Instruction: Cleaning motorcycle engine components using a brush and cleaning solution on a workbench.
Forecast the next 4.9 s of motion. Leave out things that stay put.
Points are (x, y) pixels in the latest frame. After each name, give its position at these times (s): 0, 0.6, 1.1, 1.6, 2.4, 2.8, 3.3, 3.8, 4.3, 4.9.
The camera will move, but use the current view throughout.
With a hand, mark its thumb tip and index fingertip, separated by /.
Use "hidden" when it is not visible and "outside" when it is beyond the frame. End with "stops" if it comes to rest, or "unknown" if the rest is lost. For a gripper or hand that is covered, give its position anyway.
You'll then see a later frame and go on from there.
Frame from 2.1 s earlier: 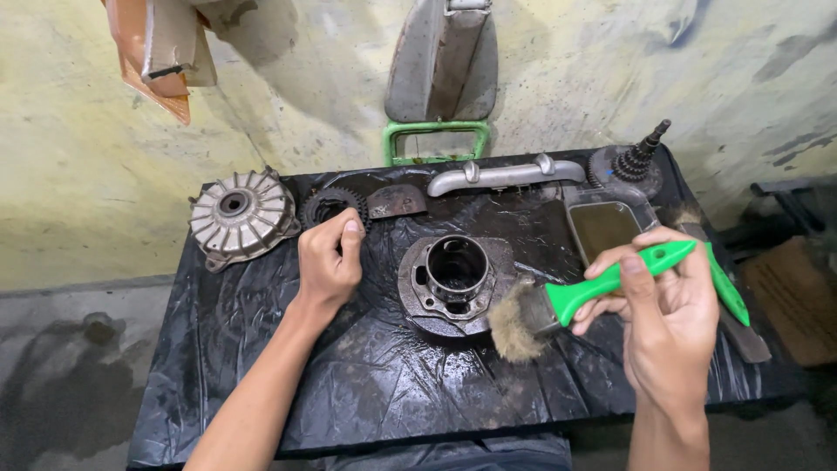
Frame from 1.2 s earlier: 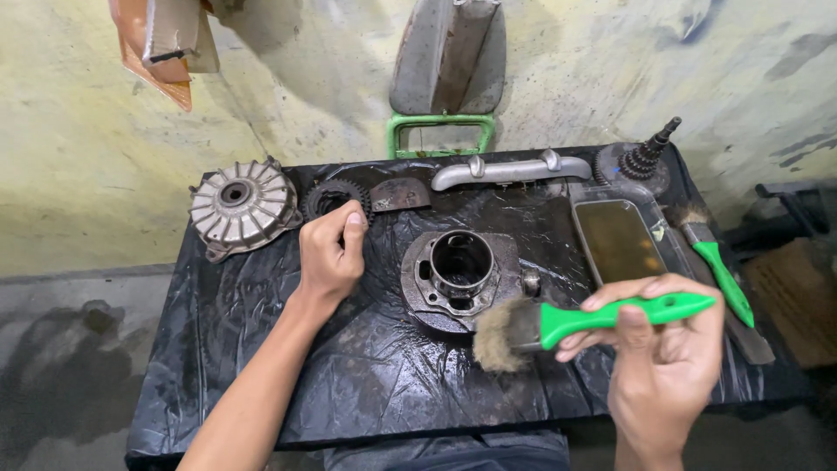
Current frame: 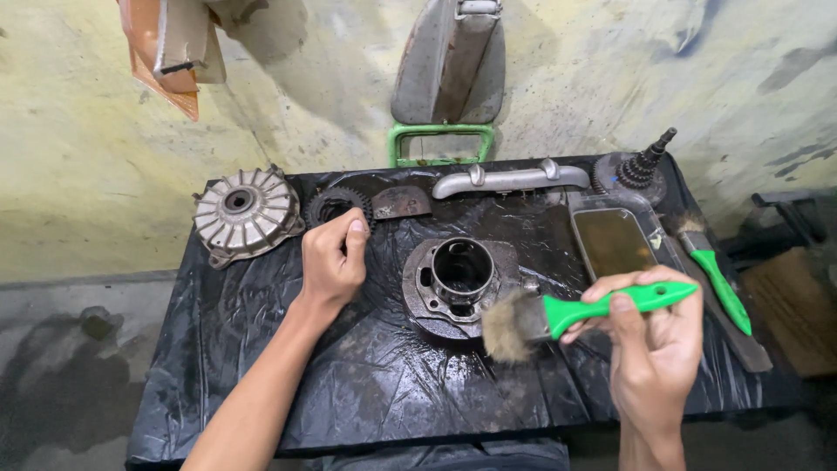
green-handled paintbrush with splayed bristles: (578, 311) (605, 303) (609, 315) (626, 285) (578, 312) (604, 296) (583, 317) (573, 330) (578, 328) (626, 283)
right hand: (620, 296)/(641, 285) (651, 288)/(675, 282) (652, 302)/(687, 304) (675, 267)/(704, 266) (623, 297)/(645, 282) (645, 282)/(676, 274) (626, 308)/(651, 292) (615, 319)/(639, 303) (616, 317)/(647, 303) (672, 270)/(705, 273)

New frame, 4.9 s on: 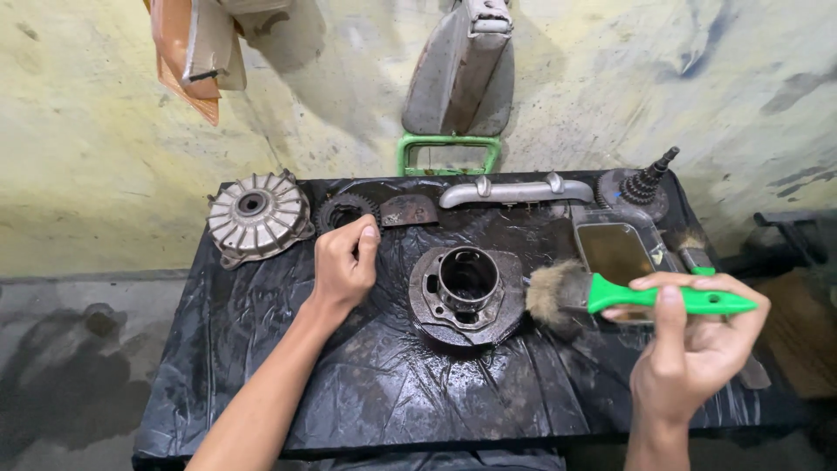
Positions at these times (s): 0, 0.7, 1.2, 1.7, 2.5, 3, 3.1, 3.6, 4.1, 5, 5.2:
green-handled paintbrush with splayed bristles: (628, 297) (598, 291) (586, 250) (545, 201) (528, 200) (532, 193) (534, 202) (477, 193) (446, 219) (508, 300) (550, 252)
right hand: (673, 286)/(705, 290) (633, 267)/(656, 260) (620, 220)/(634, 207) (539, 166)/(525, 145) (525, 168)/(508, 149) (534, 158)/(522, 140) (531, 171)/(518, 155) (480, 172)/(469, 152) (441, 212)/(442, 190) (524, 295)/(526, 282) (560, 241)/(562, 230)

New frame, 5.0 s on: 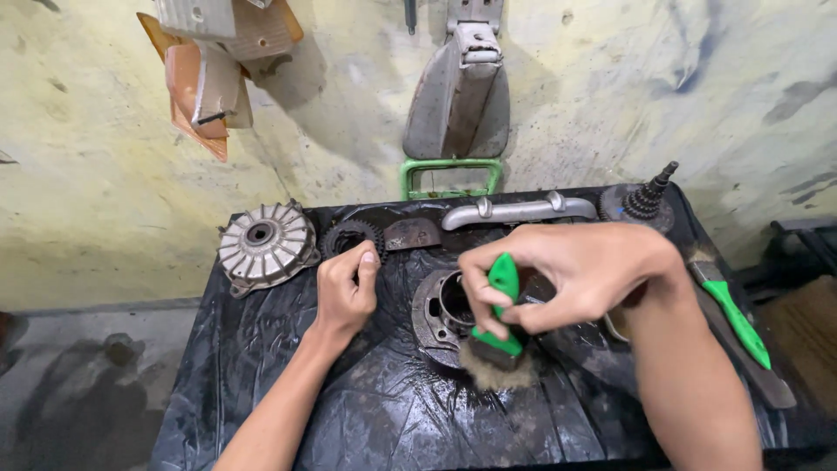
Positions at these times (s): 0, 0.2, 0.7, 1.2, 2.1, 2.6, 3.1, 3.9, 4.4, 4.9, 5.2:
green-handled paintbrush with splayed bristles: (500, 324) (544, 274) (540, 268) (533, 247) (428, 272) (504, 345) (535, 269) (517, 216) (431, 259) (455, 346) (499, 336)
right hand: (516, 319)/(515, 306) (554, 262)/(554, 251) (539, 249)/(546, 236) (520, 220)/(517, 208) (420, 279)/(420, 258) (497, 342)/(499, 336) (525, 247)/(513, 232) (502, 196)/(494, 173) (422, 264)/(424, 250) (449, 341)/(454, 338) (506, 324)/(504, 317)

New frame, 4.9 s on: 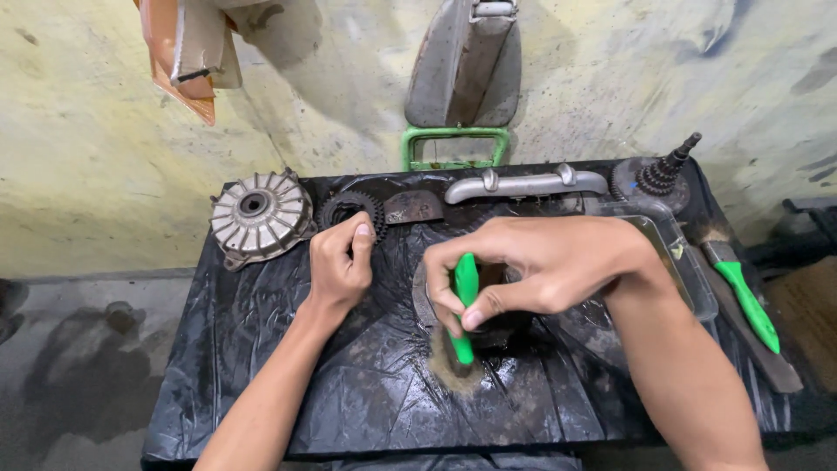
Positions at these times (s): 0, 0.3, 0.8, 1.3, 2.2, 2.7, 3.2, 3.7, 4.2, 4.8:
green-handled paintbrush with splayed bristles: (460, 330) (508, 320) (537, 260) (540, 234) (526, 196) (428, 265) (519, 308) (545, 200) (433, 294) (430, 386)
right hand: (453, 325)/(458, 320) (517, 307)/(514, 299) (530, 248)/(518, 237) (521, 218)/(520, 210) (508, 175)/(513, 164) (423, 267)/(424, 260) (546, 296)/(555, 297) (541, 183)/(544, 184) (425, 294)/(432, 288) (419, 409)/(414, 394)

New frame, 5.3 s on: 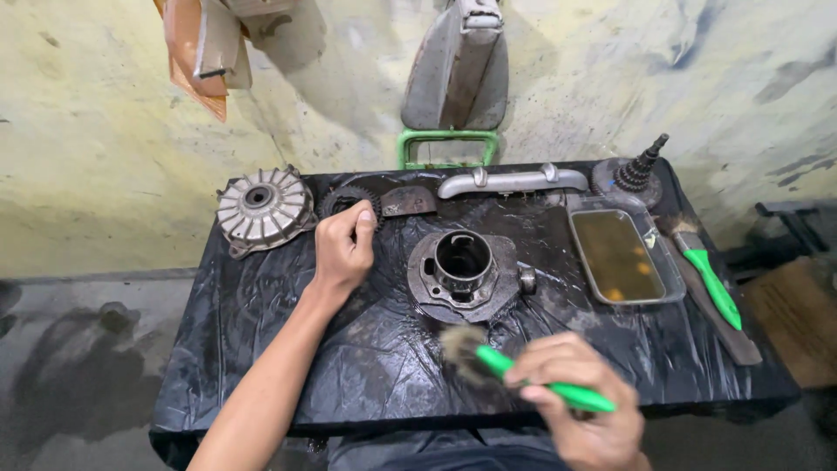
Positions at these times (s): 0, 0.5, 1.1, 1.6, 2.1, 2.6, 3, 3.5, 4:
green-handled paintbrush with splayed bristles: (518, 375) (579, 323) (581, 320) (592, 315) (621, 300) (605, 291) (585, 289) (590, 292) (579, 295)
right hand: (529, 391)/(532, 383) (602, 324)/(613, 319) (606, 320)/(618, 316) (618, 312)/(631, 310) (661, 287)/(687, 290) (641, 280)/(652, 284) (620, 278)/(631, 278) (623, 280)/(644, 281) (612, 284)/(627, 283)

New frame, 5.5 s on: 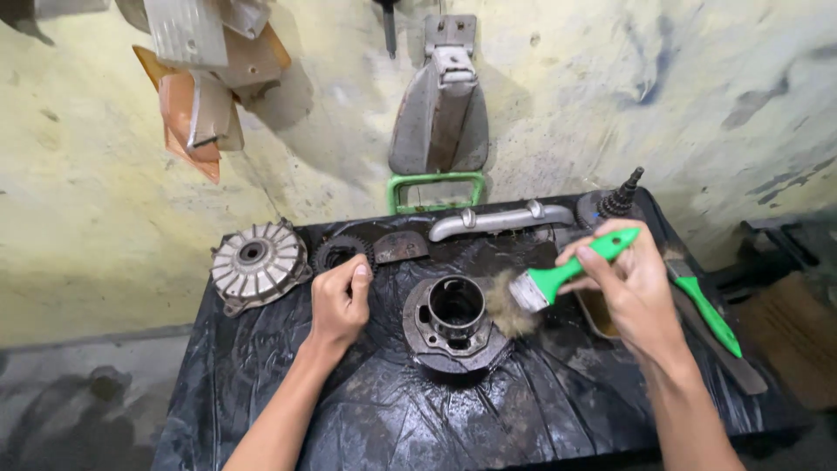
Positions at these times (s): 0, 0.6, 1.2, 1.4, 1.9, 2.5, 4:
green-handled paintbrush with splayed bristles: (565, 273) (506, 229) (482, 212) (486, 217) (500, 223) (498, 236) (500, 233)
right hand: (582, 252)/(596, 237) (496, 198)/(484, 183) (476, 190)/(460, 172) (476, 194)/(462, 179) (481, 197)/(482, 188) (478, 212)/(467, 198) (484, 206)/(472, 191)

